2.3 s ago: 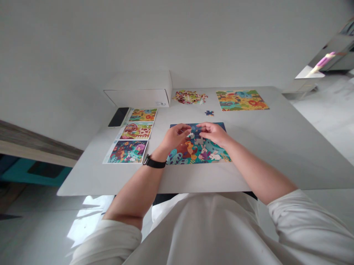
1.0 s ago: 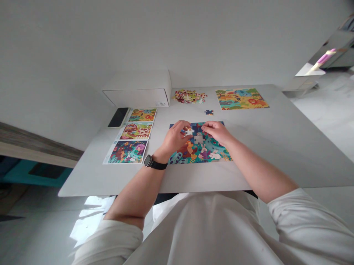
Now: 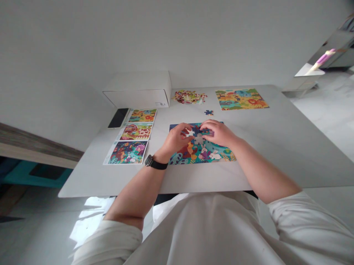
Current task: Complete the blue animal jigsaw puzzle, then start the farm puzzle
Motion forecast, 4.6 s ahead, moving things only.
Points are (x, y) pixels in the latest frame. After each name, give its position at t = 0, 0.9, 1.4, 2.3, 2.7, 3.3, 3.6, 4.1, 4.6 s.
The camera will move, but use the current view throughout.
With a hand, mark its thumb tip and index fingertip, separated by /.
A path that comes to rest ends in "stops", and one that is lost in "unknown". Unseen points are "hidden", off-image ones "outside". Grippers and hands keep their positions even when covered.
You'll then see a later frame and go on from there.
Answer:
dark blue patterned puzzle piece: (198, 131) (196, 140) stops
dark blue puzzle piece: (209, 112) (209, 112) (209, 112) (209, 112) (209, 112) (209, 112) (205, 111) (199, 124) (194, 128)
left hand: (193, 137)/(190, 131) (190, 142)/(194, 138) (193, 146)/(198, 144) (190, 143)/(194, 144) (185, 129)/(182, 137) (179, 123)/(181, 127) (180, 125)/(182, 126) (194, 131)/(190, 130) (189, 127)/(186, 129)
right hand: (203, 136)/(199, 133) (202, 143)/(199, 141) (202, 143)/(198, 142) (208, 139)/(201, 144) (214, 119)/(210, 116) (211, 116)/(209, 110) (207, 113)/(208, 111) (199, 130)/(202, 128) (199, 135)/(198, 126)

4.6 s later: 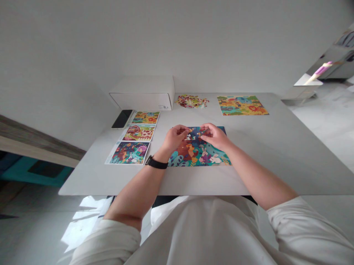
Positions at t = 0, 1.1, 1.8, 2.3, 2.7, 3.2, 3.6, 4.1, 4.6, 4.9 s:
dark blue puzzle piece: (196, 131) (197, 132) (195, 131) (189, 136) (190, 137) (191, 138) (191, 138) hidden hidden hidden
left hand: (191, 131)/(188, 132) (191, 139)/(191, 125) (181, 134)/(184, 123) (182, 140)/(185, 135) (184, 142)/(188, 138) (184, 143)/(188, 139) (185, 143)/(189, 139) (191, 146)/(195, 138) (191, 146)/(193, 134) (187, 146)/(185, 133)
right hand: (200, 138)/(199, 129) (201, 138)/(199, 127) (200, 134)/(198, 132) (194, 138)/(191, 137) (194, 139)/(191, 139) (198, 137)/(192, 137) (200, 137)/(193, 138) (201, 139)/(191, 138) (199, 140)/(191, 138) (201, 140)/(195, 136)

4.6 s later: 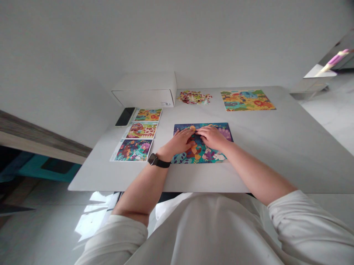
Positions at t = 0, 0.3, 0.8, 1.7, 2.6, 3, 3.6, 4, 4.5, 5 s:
blue animal jigsaw puzzle: (201, 143) (201, 143) (202, 143) (222, 144) (242, 139) (256, 129) (255, 122) (254, 121) (259, 120) (259, 120)
left hand: (194, 143)/(196, 131) (190, 143)/(188, 130) (175, 153)/(179, 134) (201, 152)/(200, 135) (216, 157)/(223, 148) (238, 147)/(242, 140) (238, 139)/(242, 134) (236, 137)/(239, 132) (208, 131)/(211, 126) (193, 108)/(190, 99)
right hand: (202, 137)/(194, 135) (204, 137)/(198, 133) (212, 137)/(210, 129) (240, 144)/(237, 135) (260, 158)/(255, 148) (279, 146)/(275, 138) (278, 138)/(272, 132) (276, 135)/(271, 129) (243, 131)/(237, 127) (209, 114)/(208, 105)

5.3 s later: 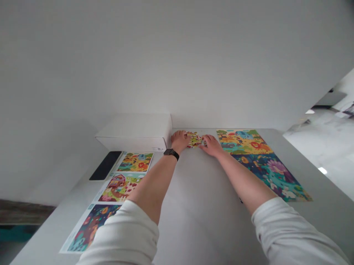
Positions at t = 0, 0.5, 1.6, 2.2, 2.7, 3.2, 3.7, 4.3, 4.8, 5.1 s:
pile of farm puzzle pieces: (194, 140) (192, 140) (192, 154) (195, 157) (192, 158) (196, 160) (193, 159) stops
left hand: (189, 136)/(185, 133) (191, 136)/(189, 134) (190, 137)/(185, 134) (190, 153)/(189, 149) (192, 170)/(191, 152) (184, 163)/(184, 153) (186, 179)/(187, 182) (195, 184)/(196, 173) (184, 177)/(186, 178) (184, 176)/(186, 176)
right hand: (199, 146)/(201, 137) (191, 145)/(193, 135) (198, 162)/(197, 149) (200, 168)/(197, 154) (196, 166)/(195, 153) (210, 161)/(207, 152) (212, 177)/(209, 174) (209, 177)/(206, 171) (199, 161)/(191, 152) (197, 160)/(189, 153)

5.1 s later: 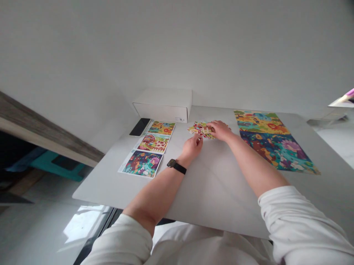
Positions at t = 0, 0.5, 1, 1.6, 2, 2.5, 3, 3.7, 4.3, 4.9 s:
fence-pattern farm puzzle piece: hidden (217, 141) (225, 155) (224, 158) (224, 161) (224, 163) (234, 172) stops
left hand: (201, 140)/(202, 141) (210, 144)/(207, 143) (219, 154)/(215, 156) (216, 157)/(210, 160) (216, 159)/(211, 162) (217, 161)/(211, 166) (210, 145)/(208, 155) (201, 140)/(200, 147) (197, 139)/(190, 152) (198, 140)/(197, 149)
right hand: (212, 132)/(206, 126) (223, 147)/(217, 134) (230, 160)/(227, 146) (228, 162)/(223, 150) (225, 166)/(223, 149) (225, 168)/(218, 156) (235, 175)/(232, 172) (233, 177)/(229, 173) (232, 168)/(231, 165) (238, 144)/(237, 141)

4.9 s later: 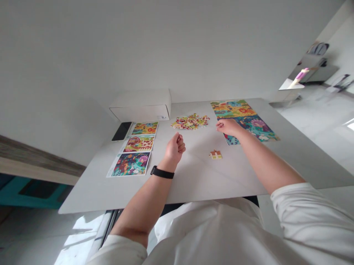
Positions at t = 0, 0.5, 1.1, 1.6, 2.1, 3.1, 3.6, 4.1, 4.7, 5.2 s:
cow-spotted farm puzzle piece: hidden (209, 118) (209, 117) (204, 129) (198, 138) (203, 142) (202, 144) (211, 134) (212, 135) (214, 146)
left hand: (180, 131)/(180, 139) (180, 131)/(181, 139) (182, 131)/(182, 140) (192, 136)/(188, 140) (201, 143)/(196, 144) (200, 142)/(196, 144) (201, 142)/(195, 145) (199, 139)/(197, 145) (209, 158)/(211, 152) (213, 170)/(219, 164)
right hand: (217, 130)/(215, 128) (209, 120)/(208, 117) (211, 120)/(210, 119) (207, 130)/(209, 128) (201, 140)/(204, 139) (202, 140)/(203, 138) (202, 142)/(204, 141) (212, 132)/(214, 131) (213, 133)/(216, 133) (212, 147)/(216, 144)

